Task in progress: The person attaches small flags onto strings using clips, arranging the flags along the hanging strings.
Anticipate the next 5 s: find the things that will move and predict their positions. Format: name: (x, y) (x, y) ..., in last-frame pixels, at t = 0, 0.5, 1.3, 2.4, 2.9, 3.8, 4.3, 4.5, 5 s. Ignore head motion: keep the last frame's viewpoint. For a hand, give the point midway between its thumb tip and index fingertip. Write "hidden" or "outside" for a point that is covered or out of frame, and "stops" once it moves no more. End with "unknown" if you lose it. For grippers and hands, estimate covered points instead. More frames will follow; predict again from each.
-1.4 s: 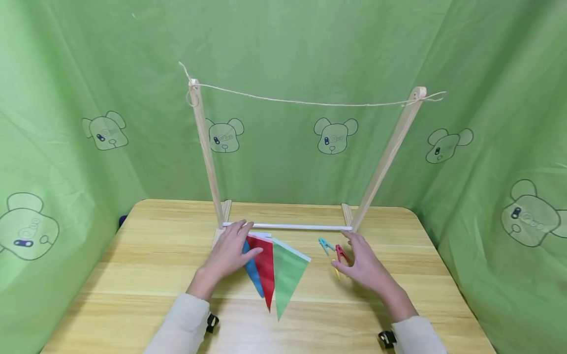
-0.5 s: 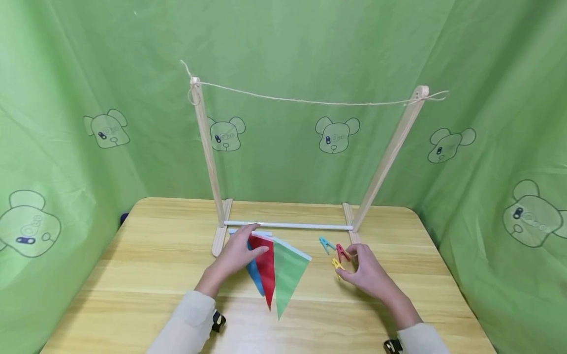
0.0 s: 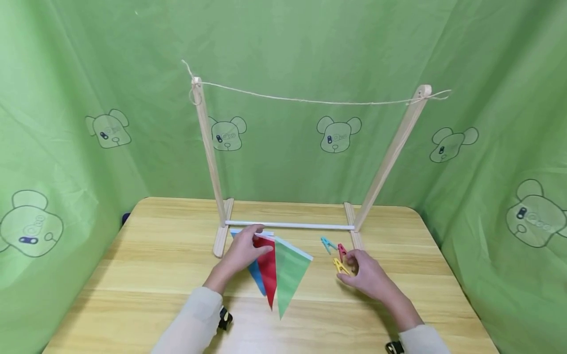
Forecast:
left hand: (282, 236) (285, 235) (294, 237) (296, 242) (295, 246) stops

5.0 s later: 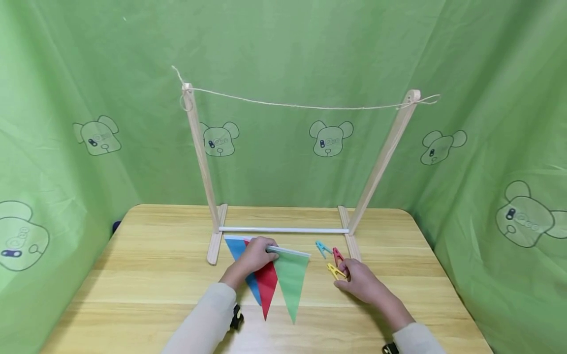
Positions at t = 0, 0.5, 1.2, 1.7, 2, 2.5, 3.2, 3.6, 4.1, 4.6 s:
green triangular flag: (291, 275) (291, 274) (291, 273) (291, 272) (290, 269) (289, 267) (288, 262) (288, 259) (286, 252) (290, 245)
yellow clothespin: (336, 271) (336, 272) (334, 272) (334, 266) (335, 263) (336, 258) (336, 252) (338, 249) (339, 239) (341, 228)
left hand: (293, 254) (293, 251) (293, 248) (293, 246) (293, 245) (292, 243) (293, 239) (294, 234) (293, 230) (295, 225)
right hand: (350, 276) (351, 276) (351, 274) (351, 269) (352, 265) (352, 258) (352, 254) (354, 250) (355, 241) (359, 229)

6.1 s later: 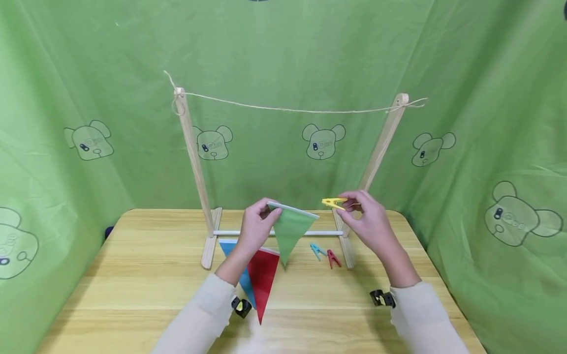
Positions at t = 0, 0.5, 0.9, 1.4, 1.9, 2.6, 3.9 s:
green triangular flag: (291, 228) (294, 222) (297, 216) (303, 209) (310, 203) (316, 193) (336, 168)
yellow clothespin: (334, 203) (337, 195) (337, 186) (342, 177) (351, 165) (362, 148) (381, 109)
left hand: (296, 208) (298, 202) (301, 195) (307, 189) (312, 183) (319, 171) (337, 146)
right hand: (352, 204) (355, 197) (356, 188) (362, 180) (371, 167) (383, 150) (403, 111)

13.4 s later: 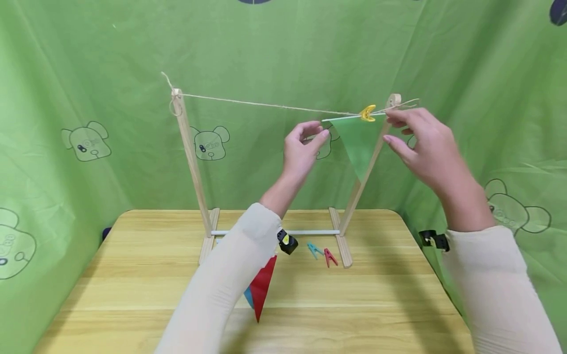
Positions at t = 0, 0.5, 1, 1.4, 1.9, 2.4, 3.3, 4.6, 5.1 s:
red triangular flag: (263, 277) (263, 277) (263, 277) (263, 277) (263, 277) (263, 277) (263, 277) (263, 277) (254, 265)
left hand: (337, 128) (327, 138) (317, 160) (310, 178) (290, 200) (277, 215) (268, 235) (259, 242) (259, 243)
right hand: (397, 127) (390, 148) (378, 171) (371, 188) (359, 211) (349, 226) (343, 244) (338, 262) (339, 261)

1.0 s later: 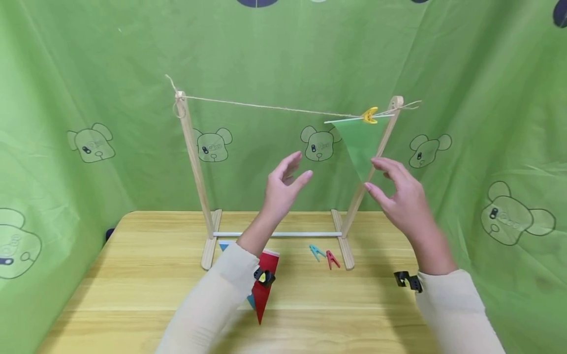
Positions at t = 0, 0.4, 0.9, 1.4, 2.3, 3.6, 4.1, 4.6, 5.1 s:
red triangular flag: (263, 287) (263, 287) (263, 287) (263, 287) (263, 287) (263, 287) (257, 266) stops
left hand: (319, 161) (312, 180) (292, 201) (279, 216) (270, 236) (261, 243) stops
right hand: (380, 173) (374, 190) (362, 212) (351, 228) (345, 246) (340, 264) stops

